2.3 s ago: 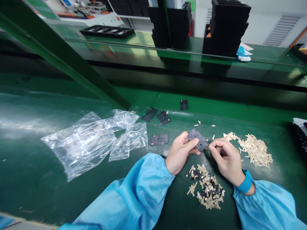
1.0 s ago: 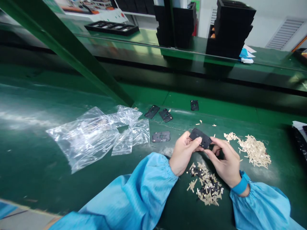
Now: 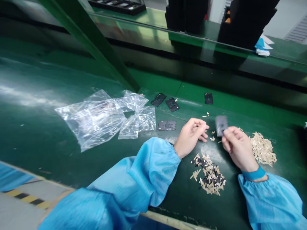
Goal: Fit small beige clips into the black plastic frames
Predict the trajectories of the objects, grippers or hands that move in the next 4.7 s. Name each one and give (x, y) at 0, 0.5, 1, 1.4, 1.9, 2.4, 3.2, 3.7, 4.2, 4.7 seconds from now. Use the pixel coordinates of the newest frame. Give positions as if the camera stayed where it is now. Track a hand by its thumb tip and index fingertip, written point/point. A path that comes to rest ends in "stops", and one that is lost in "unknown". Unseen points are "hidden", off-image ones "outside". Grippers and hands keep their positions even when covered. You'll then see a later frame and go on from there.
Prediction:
black plastic frame: (221, 125) (249, 99) stops
small beige and black clip: hidden hidden (205, 151) (209, 142) (211, 137) (210, 141) stops
left hand: (210, 125)/(204, 126) (202, 119)/(202, 126) (208, 130)/(206, 134) (209, 144)/(206, 142) (210, 141)/(208, 139) (209, 140)/(207, 141) (207, 139)/(209, 141) (202, 135)/(204, 138) (204, 134)/(208, 136) (207, 142)/(207, 142)
right hand: (224, 130)/(224, 133) (200, 154)/(197, 158) (207, 149)/(207, 155) (212, 141)/(212, 145) (213, 137)/(212, 137) (209, 144)/(211, 146) (210, 140)/(211, 145) (210, 144)/(211, 147) (211, 140)/(212, 145) (211, 143)/(210, 147)

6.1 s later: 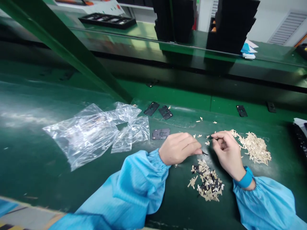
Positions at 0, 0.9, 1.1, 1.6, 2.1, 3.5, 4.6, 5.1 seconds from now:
black plastic frame: (166, 112) (166, 112) (166, 112) (172, 121) (196, 140) stops
small beige and black clip: (211, 137) (207, 144) (207, 143) (208, 144) (206, 145) (203, 150) (205, 147) (205, 146)
left hand: (203, 152)/(200, 147) (186, 126)/(185, 120) (172, 116)/(167, 107) (172, 113)/(176, 113) (202, 140)/(198, 132) (203, 140)/(199, 138) stops
right hand: (214, 140)/(211, 139) (209, 148)/(211, 153) (209, 148)/(210, 152) (208, 147)/(211, 151) (206, 150)/(209, 151) (203, 150)/(206, 154) (204, 149)/(208, 152) (203, 148)/(209, 153)

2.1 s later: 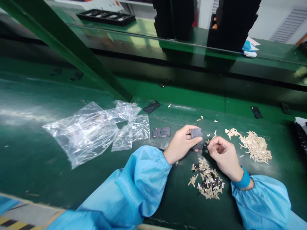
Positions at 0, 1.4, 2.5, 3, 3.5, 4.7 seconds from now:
small beige and black clip: (207, 144) (203, 148) (205, 145) (205, 145) (206, 144) (212, 136)
left hand: (203, 139)/(198, 131) (203, 139)/(199, 137) (204, 138)/(200, 136) (205, 139)/(201, 136) (206, 138)/(200, 135) (200, 132)/(194, 129)
right hand: (206, 149)/(210, 150) (203, 149)/(206, 153) (204, 148)/(209, 151) (204, 146)/(209, 152) (206, 146)/(210, 151) (213, 138)/(213, 139)

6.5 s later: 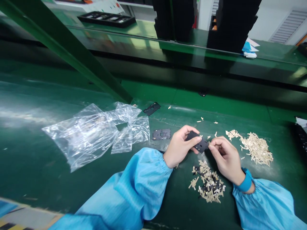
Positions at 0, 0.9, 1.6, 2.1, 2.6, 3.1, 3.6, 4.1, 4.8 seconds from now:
black plastic frame: (198, 142) (201, 143) (201, 145) (206, 138) (244, 98) stops
left hand: (203, 138)/(197, 134) (204, 138)/(197, 136) (207, 141)/(199, 140) (204, 136)/(201, 131) (197, 130)/(199, 131) (206, 146)/(205, 147) (204, 146)/(202, 145) (204, 145)/(203, 147) (203, 141)/(199, 145)
right hand: (211, 146)/(210, 150) (206, 153)/(207, 137) (207, 151)/(207, 142) (213, 139)/(216, 142) (197, 177)/(194, 173) (206, 146)/(208, 152) (202, 147)/(207, 150) (206, 146)/(208, 150) (202, 153)/(205, 154)

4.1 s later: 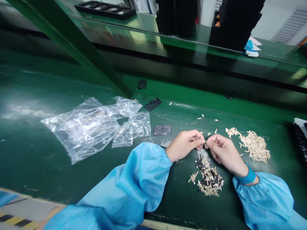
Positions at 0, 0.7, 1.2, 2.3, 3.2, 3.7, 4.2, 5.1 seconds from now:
small beige and black clip: (205, 144) (202, 146) (206, 141) (207, 140) (205, 141) (214, 136) (204, 149) (208, 145)
left hand: (205, 142)/(203, 143) (203, 137)/(200, 141) (204, 140)/(202, 142) (195, 134)/(199, 138) (203, 141)/(203, 144) (202, 141)/(202, 144) (206, 156)/(203, 145) (161, 135)/(167, 128)
right hand: (206, 142)/(208, 146) (202, 149)/(205, 150) (205, 142)/(208, 147) (205, 142)/(209, 146) (209, 144)/(206, 144) (218, 137)/(216, 140) (204, 151)/(207, 156) (210, 146)/(210, 150)

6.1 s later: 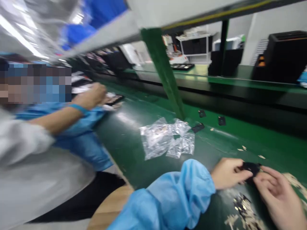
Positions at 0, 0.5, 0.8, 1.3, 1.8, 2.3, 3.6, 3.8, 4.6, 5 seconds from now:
black plastic frame: (249, 170) (239, 161) (240, 161) (242, 162) (242, 163) (243, 164) (250, 170) (250, 169) (245, 168) (244, 168)
small beige and black clip: (250, 176) (249, 174) (246, 173) (245, 174) (246, 174) (247, 174) hidden hidden (257, 177) (257, 178)
left hand: (256, 176)/(249, 175) (240, 160)/(232, 167) (239, 160)/(231, 168) (240, 161)/(231, 169) (241, 162)/(232, 169) (242, 163)/(234, 170) (253, 166)/(249, 172) (255, 169)/(250, 168) (249, 166)/(238, 155) (248, 165)/(239, 155)

